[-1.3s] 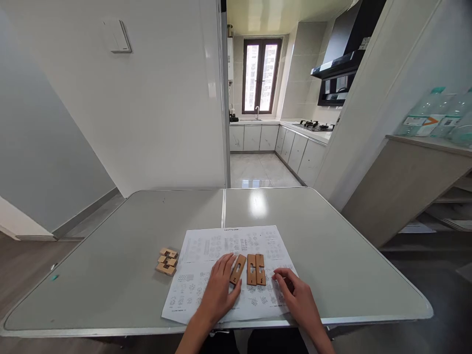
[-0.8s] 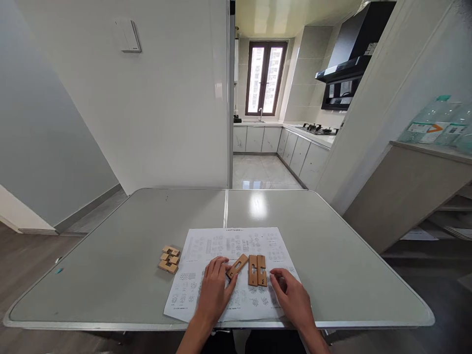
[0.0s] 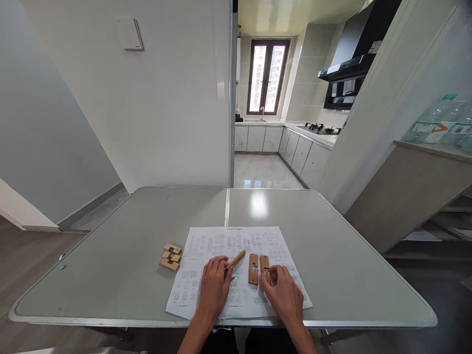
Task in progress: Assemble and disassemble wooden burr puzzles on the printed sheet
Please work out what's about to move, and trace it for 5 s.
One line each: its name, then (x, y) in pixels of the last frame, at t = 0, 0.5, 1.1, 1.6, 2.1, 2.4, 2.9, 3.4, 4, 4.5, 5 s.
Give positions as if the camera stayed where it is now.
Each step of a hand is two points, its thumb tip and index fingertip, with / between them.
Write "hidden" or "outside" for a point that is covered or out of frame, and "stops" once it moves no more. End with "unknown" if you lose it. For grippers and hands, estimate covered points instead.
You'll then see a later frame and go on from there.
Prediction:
flat brown slotted wooden puzzle piece: (235, 261) (234, 260) (236, 260) (239, 262) (240, 262) (240, 264) (234, 260) (240, 265) (242, 269) (238, 265) (235, 263)
flat brown notched wooden puzzle piece: (265, 267) (265, 272) (245, 272) (246, 274) (247, 272) (248, 272) (240, 270) (242, 270) (243, 268) (240, 271) (238, 268)
left hand: (231, 267)/(232, 268) (227, 263)/(229, 268) (228, 264)/(232, 264) (235, 270)/(239, 266) (236, 272)/(239, 267) (237, 274)/(241, 268) (230, 268)/(231, 265) (235, 273)/(237, 273) (238, 276)/(240, 276) (234, 272)/(235, 272) (231, 269)/(232, 270)
right hand: (265, 273)/(269, 277) (264, 275)/(269, 280) (247, 274)/(246, 277) (249, 274)/(245, 282) (251, 274)/(246, 280) (249, 274)/(246, 283) (245, 277)/(241, 275) (247, 277)/(246, 290) (245, 277)/(244, 288) (250, 273)/(244, 285) (250, 274)/(254, 266)

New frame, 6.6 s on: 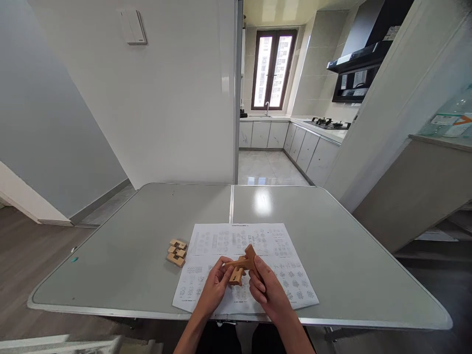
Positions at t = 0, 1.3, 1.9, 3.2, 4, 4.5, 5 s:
flat brown slotted wooden puzzle piece: (239, 264) (237, 266) (237, 269) (242, 276) (282, 244) (293, 239) (293, 239)
flat brown notched wooden puzzle piece: (237, 273) (233, 274) (240, 275) (242, 286) (281, 247) (293, 238) (293, 237)
flat brown notched wooden puzzle piece: (252, 262) (244, 263) (247, 266) (239, 274) (282, 242) (295, 240) (295, 239)
left hand: (236, 266)/(236, 268) (238, 267)/(240, 266) (241, 283)/(241, 255) (248, 302)/(248, 271) (245, 278)/(244, 257) (246, 277)/(247, 266) (245, 277)/(246, 267)
right hand: (256, 257)/(247, 262) (254, 265)/(250, 273) (256, 269)/(252, 273) (251, 276)/(243, 269) (287, 247)/(289, 248) (296, 242)/(301, 245) (297, 249)/(303, 249)

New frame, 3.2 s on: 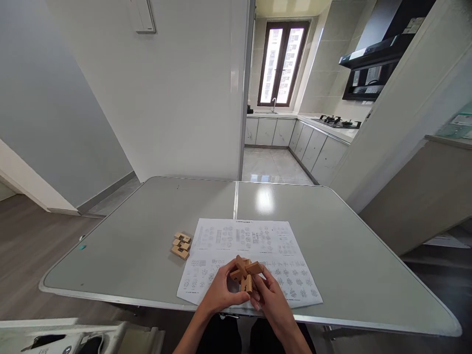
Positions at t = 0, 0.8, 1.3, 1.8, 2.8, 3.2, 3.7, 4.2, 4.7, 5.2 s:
flat brown slotted wooden puzzle piece: (246, 270) (287, 241) (298, 237) stops
flat brown notched wooden puzzle piece: (246, 280) (285, 244) (298, 236) (298, 235) (299, 239) stops
flat brown notched wooden puzzle piece: (243, 268) (286, 239) (300, 238) stops
left hand: (252, 296)/(252, 267) (249, 272)/(248, 253) (250, 272)/(250, 261) (249, 272)/(250, 263) (249, 270)/(251, 265) (249, 269)/(250, 265) (239, 279)/(243, 274) (178, 262)/(166, 247) (175, 262)/(166, 248) (182, 262)/(168, 244)
right hand: (254, 271)/(246, 264) (291, 244)/(293, 246) (300, 240)/(305, 243) (302, 247)/(307, 247) (285, 266)/(283, 269) stops

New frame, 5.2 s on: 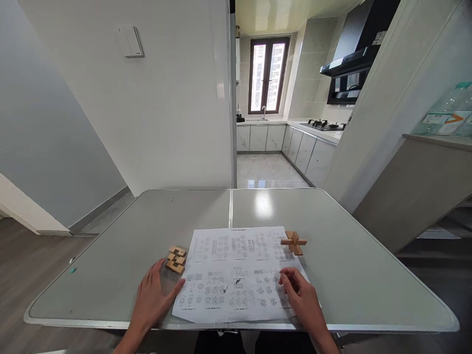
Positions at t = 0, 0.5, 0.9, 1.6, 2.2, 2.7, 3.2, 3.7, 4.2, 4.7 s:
pale notched wooden puzzle block: (175, 266) (175, 264) (177, 262) (258, 286) (251, 286) (248, 287) (240, 276) (239, 279) (236, 275) (237, 275)
pale notched wooden puzzle block: (176, 259) (177, 257) (180, 256) (265, 285) (256, 288) stops
pale notched wooden puzzle block: (178, 251) (179, 251) (183, 251) (269, 283) (269, 284) (272, 286) (243, 280) (237, 280) (235, 275) (236, 275)
left hand: (179, 277)/(164, 259) (188, 253)/(172, 244) (189, 253)/(176, 243) (273, 308)/(272, 270) (258, 308)/(254, 273) (251, 304)/(250, 274) (246, 293)/(241, 267) (243, 297)/(241, 270) (245, 291)/(238, 270) (248, 289)/(237, 268)
right hand: (282, 274)/(281, 277) (283, 274)/(281, 277) (283, 273)/(281, 277) (283, 273)/(281, 276) (273, 302)/(268, 272) (274, 300)/(269, 271) (239, 288)/(251, 268) (235, 288)/(246, 270) (238, 285)/(249, 267) (258, 289)/(259, 278)

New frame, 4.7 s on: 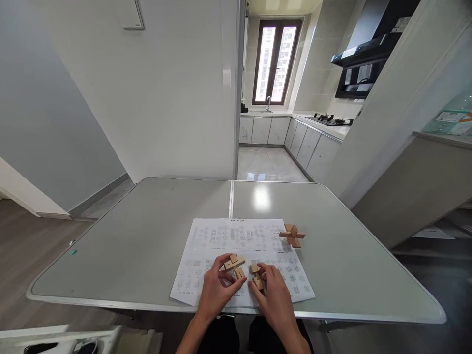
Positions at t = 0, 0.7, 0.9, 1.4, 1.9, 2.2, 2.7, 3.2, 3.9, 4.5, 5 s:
pale notched wooden puzzle block: (235, 264) (240, 267) (241, 270) (243, 274) (243, 275) (243, 275) (242, 274) (246, 278) (260, 269) (297, 261) (298, 260)
pale notched wooden puzzle block: (257, 276) (256, 277) (253, 275) (248, 277) (245, 278) (244, 278) (245, 273) (246, 281) (261, 271) (299, 262) (300, 261)
pale notched wooden puzzle block: (234, 264) (240, 265) (240, 267) (241, 271) (242, 272) (241, 274) (240, 270) (243, 277) (257, 268) (296, 259) (297, 258)
left hand: (244, 277)/(234, 257) (247, 285)/(239, 256) (249, 288)/(241, 258) (248, 291)/(244, 263) (247, 291)/(247, 268) (247, 290)/(246, 266) (250, 292)/(243, 262) (252, 296)/(247, 265) (252, 295)/(246, 260) (250, 288)/(247, 267) (250, 288)/(247, 269)
right hand: (254, 277)/(255, 267) (257, 277)/(252, 274) (256, 277)/(251, 274) (252, 277)/(250, 275) (248, 280)/(247, 278) (245, 281)/(245, 278) (254, 274)/(250, 265) (257, 270)/(254, 283) (270, 267)/(265, 274) (305, 262)/(304, 267) (305, 264)/(306, 266)

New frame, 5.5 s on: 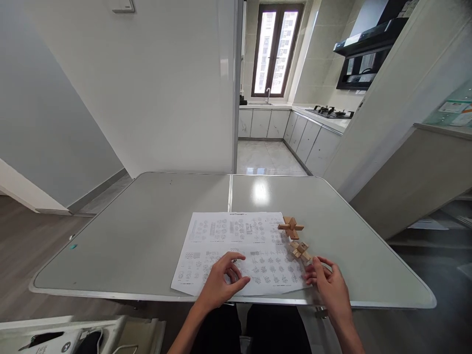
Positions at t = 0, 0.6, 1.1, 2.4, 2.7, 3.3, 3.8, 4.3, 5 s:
flat brown slotted wooden puzzle piece: (291, 227) (291, 227) (291, 227) (246, 258) (243, 271) (239, 271) (244, 268) (244, 260) (251, 245)
flat brown notched wooden puzzle piece: (291, 229) (291, 229) (291, 229) (248, 256) (242, 274) (237, 276) (236, 269) (236, 260) (248, 245)
flat brown notched wooden puzzle piece: (293, 225) (293, 225) (293, 225) (243, 254) (245, 267) (239, 267) (240, 266) (240, 258) (227, 256)
left hand: (249, 277)/(246, 261) (249, 275)/(247, 263) (248, 276)/(247, 264) (241, 263)/(238, 249) (250, 296)/(244, 250) (247, 299)/(244, 255) (246, 290)/(241, 249) (241, 271)/(242, 255) (226, 257)/(226, 257)
right hand: (312, 257)/(315, 258) (264, 253)/(263, 253) (283, 220)/(276, 226) (251, 264)/(254, 281) (252, 270)/(259, 287) (249, 270)/(257, 288) (254, 261)/(259, 279) (252, 251)/(255, 268) (262, 247)/(262, 265)

